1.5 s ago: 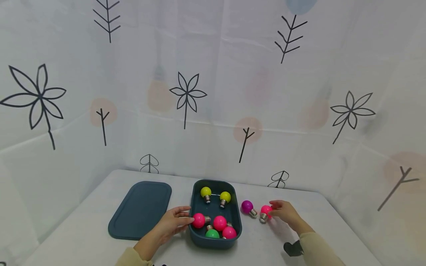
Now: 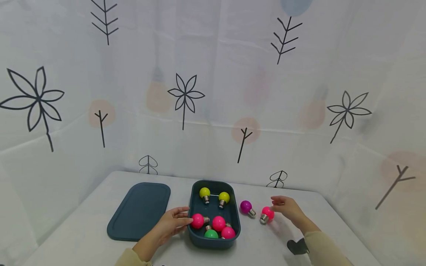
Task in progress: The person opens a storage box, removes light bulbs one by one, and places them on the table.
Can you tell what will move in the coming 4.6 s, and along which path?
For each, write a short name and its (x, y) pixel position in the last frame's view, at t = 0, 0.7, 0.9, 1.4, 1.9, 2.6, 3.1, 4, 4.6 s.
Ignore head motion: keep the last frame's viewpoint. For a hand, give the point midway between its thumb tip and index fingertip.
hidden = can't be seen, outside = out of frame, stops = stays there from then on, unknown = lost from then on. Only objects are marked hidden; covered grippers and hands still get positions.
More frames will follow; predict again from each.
right hand: (278, 205) (267, 199) (263, 199) (252, 195) (241, 190) (227, 185) (219, 186) (211, 192) (208, 199)

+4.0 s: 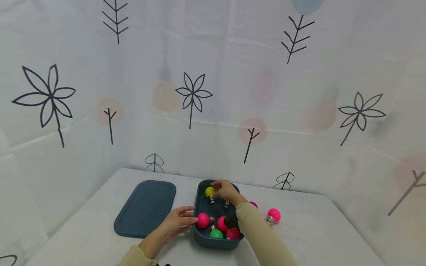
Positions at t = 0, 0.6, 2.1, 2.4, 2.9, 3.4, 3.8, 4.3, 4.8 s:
yellow light bulb: (210, 194) (205, 196) (212, 196) (221, 198) (237, 202) (252, 202) (261, 202) (274, 204) (285, 206)
right hand: (217, 192) (214, 199) (215, 198) (225, 200) (240, 203) (255, 202) (267, 203) (280, 205) (291, 206)

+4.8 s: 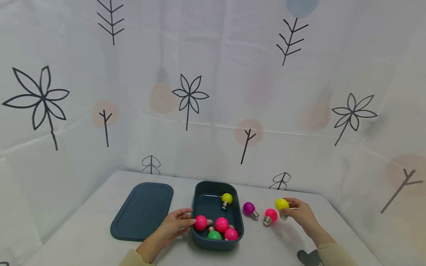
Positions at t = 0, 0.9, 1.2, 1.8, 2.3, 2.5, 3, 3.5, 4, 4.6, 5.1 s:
yellow light bulb: (282, 206) (282, 215) (280, 216) (282, 216) (284, 216) (285, 217) (286, 217) stops
right hand: (288, 206) (291, 214) (290, 215) (292, 215) (294, 215) (295, 215) (297, 217) (298, 217) (302, 216) (303, 211) (295, 207)

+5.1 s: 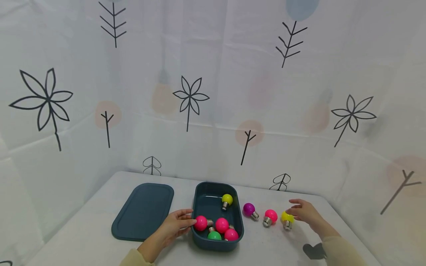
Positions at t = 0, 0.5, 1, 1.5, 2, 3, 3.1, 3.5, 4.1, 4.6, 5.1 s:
yellow light bulb: (227, 200) (227, 200) (227, 200) (227, 200) (227, 200) (227, 200) (227, 200) (226, 201) (215, 201) (202, 211) (201, 208)
right hand: (295, 207) (284, 204) (274, 201) (264, 199) (256, 198) (240, 190) (237, 190) (230, 193) (226, 197) (211, 211) (208, 210)

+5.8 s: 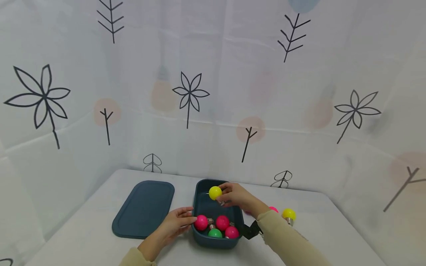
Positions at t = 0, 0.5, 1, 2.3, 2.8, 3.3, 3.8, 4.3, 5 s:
yellow light bulb: (216, 194) (231, 195) (243, 197) (252, 215) stops
right hand: (223, 195) (238, 195) (251, 198) (261, 218) (260, 218) (263, 216) (264, 210) (258, 204) (243, 201)

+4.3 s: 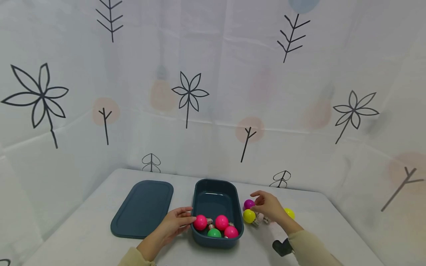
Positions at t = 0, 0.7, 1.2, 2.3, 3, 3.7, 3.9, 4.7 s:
pink light bulb: (200, 222) (200, 222) (200, 222) (200, 222) (200, 222) (200, 218) (202, 213) (216, 202)
right hand: (257, 204) (242, 201) (232, 197) (209, 204) (206, 220) (206, 219) (207, 214) (221, 202)

